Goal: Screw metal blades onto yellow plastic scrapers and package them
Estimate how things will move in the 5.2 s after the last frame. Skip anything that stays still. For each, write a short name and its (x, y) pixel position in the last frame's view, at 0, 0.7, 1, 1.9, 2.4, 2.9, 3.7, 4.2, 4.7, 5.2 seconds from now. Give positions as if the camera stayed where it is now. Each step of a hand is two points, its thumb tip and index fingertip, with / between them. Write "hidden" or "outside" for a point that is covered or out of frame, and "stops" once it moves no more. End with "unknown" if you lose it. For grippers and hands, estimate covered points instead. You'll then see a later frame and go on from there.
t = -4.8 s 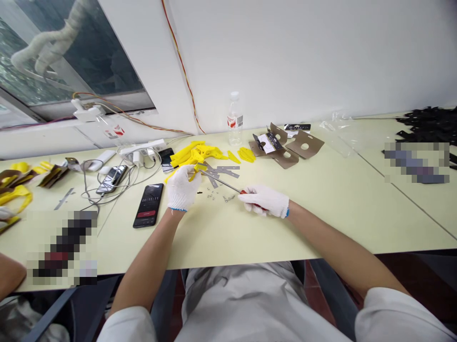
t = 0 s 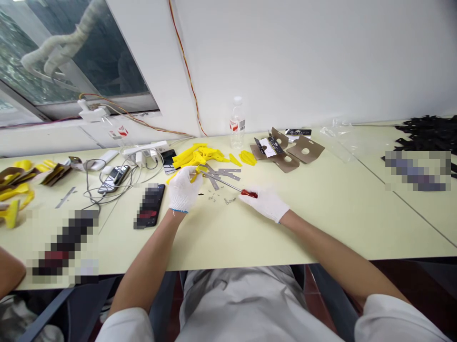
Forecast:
right hand: (239, 196)/(249, 200) (240, 194)/(247, 200) (239, 193)/(241, 206) (236, 200)/(244, 207) (238, 195)/(247, 204) (237, 202)/(249, 203) (237, 194)/(241, 207) (240, 194)/(248, 200) (239, 194)/(249, 205) (237, 192)/(246, 204)

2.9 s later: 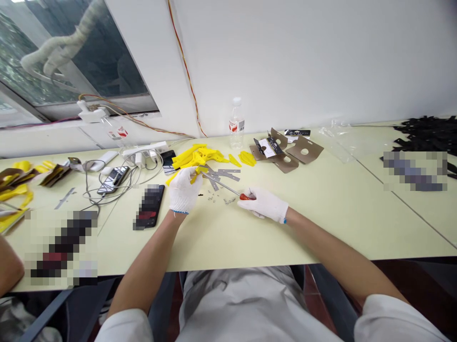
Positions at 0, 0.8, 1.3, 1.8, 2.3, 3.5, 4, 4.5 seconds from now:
yellow plastic scraper with blade: hidden (195, 174) (195, 174) hidden hidden (192, 177) (201, 178) (205, 178)
red-handled screwdriver: (241, 196) (241, 198) (243, 191) (242, 193) (243, 196) (259, 178) (263, 180) (263, 180)
right hand: (236, 203)/(248, 204) (237, 195)/(241, 207) (240, 194)/(248, 201) (239, 194)/(249, 206) (237, 193)/(246, 204) (252, 181)/(259, 187) (271, 160)/(275, 166) (278, 144)/(277, 149)

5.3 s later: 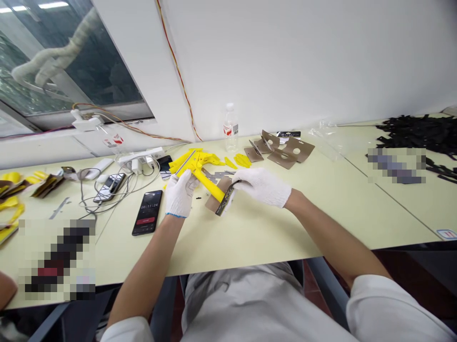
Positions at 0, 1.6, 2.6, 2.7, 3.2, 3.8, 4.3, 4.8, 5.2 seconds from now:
yellow plastic scraper with blade: (203, 179) hidden (313, 182) stops
folded cardboard packaging card: (222, 196) hidden (307, 164) (313, 166) stops
yellow plastic scraper body: hidden hidden (185, 158) (190, 158) (201, 166) (217, 178) (222, 183) stops
metal scraper blade: hidden hidden hidden hidden hidden (235, 169) (233, 179) stops
left hand: (191, 170)/(187, 171) (185, 151)/(186, 152) (183, 173)/(178, 167) (189, 172)/(183, 165) (198, 178)/(195, 174) (205, 188)/(206, 181) (212, 191)/(213, 185) stops

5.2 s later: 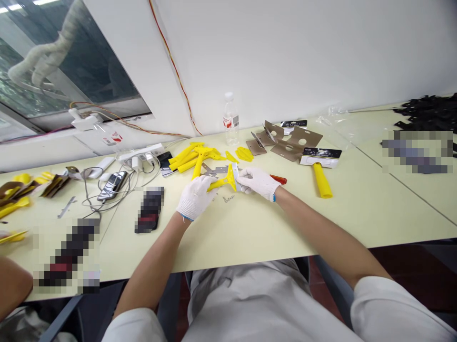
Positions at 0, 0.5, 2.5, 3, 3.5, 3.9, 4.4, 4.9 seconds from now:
yellow plastic clamp plate: (245, 154) (245, 154) hidden hidden (253, 167) (246, 168) (245, 165) (237, 178)

